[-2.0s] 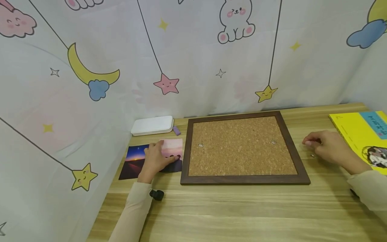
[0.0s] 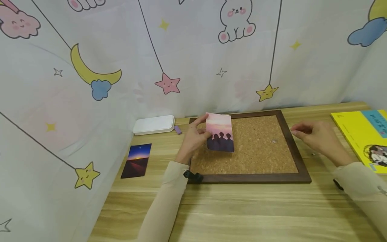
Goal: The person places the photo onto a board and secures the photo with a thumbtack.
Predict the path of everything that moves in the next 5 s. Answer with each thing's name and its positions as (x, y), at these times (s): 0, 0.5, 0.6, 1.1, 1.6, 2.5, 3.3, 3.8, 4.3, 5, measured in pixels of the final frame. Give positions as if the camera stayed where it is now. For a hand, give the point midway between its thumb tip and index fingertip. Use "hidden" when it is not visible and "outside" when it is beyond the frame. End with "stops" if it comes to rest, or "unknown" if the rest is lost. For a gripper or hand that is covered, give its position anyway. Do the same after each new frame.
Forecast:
pink photo with silhouettes: (220, 132) (244, 138) (249, 140) (262, 141) (267, 142) stops
small metal thumbtack: (291, 130) (288, 129) (288, 128) (289, 128) (289, 124) (266, 127) (263, 130) stops
left hand: (206, 124) (229, 128) (234, 130) (247, 132) (252, 134) (252, 135) (252, 135) (252, 135) (252, 135) (242, 130)
right hand: (285, 131) (283, 129) (283, 128) (283, 128) (284, 125) (261, 126) (259, 130) (258, 130) (258, 129) (266, 125)

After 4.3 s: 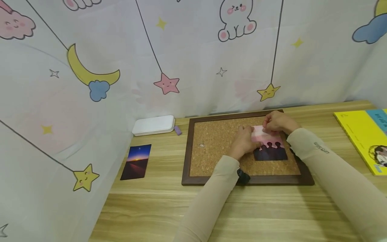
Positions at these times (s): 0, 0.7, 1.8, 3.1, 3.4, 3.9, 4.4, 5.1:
dark blue sunset photo: (136, 161) (136, 161) (140, 160) (147, 154) (152, 148) (177, 140) (199, 139) (212, 145)
small metal thumbtack: hidden hidden (316, 153) (309, 144) (299, 136) (275, 128) (261, 127) (252, 128)
left hand: (253, 136) (243, 131) (142, 147) (137, 150) (142, 143) (165, 135) (187, 133) (201, 139)
right hand: (259, 130) (267, 125) (310, 150) (302, 143) (292, 135) (270, 128) (255, 128) (248, 129)

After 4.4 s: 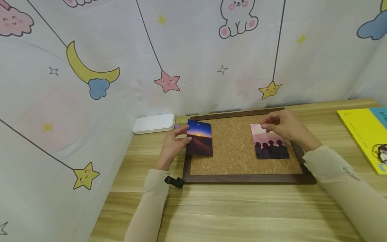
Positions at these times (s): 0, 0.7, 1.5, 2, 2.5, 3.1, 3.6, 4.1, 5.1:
dark blue sunset photo: (200, 138) (213, 143) stops
small metal thumbtack: (262, 126) (253, 126) (230, 128) (217, 128) (213, 130) stops
left hand: (187, 132) (201, 138) (202, 140) stops
right hand: (256, 127) (249, 127) (226, 128) (213, 128) (210, 131) stops

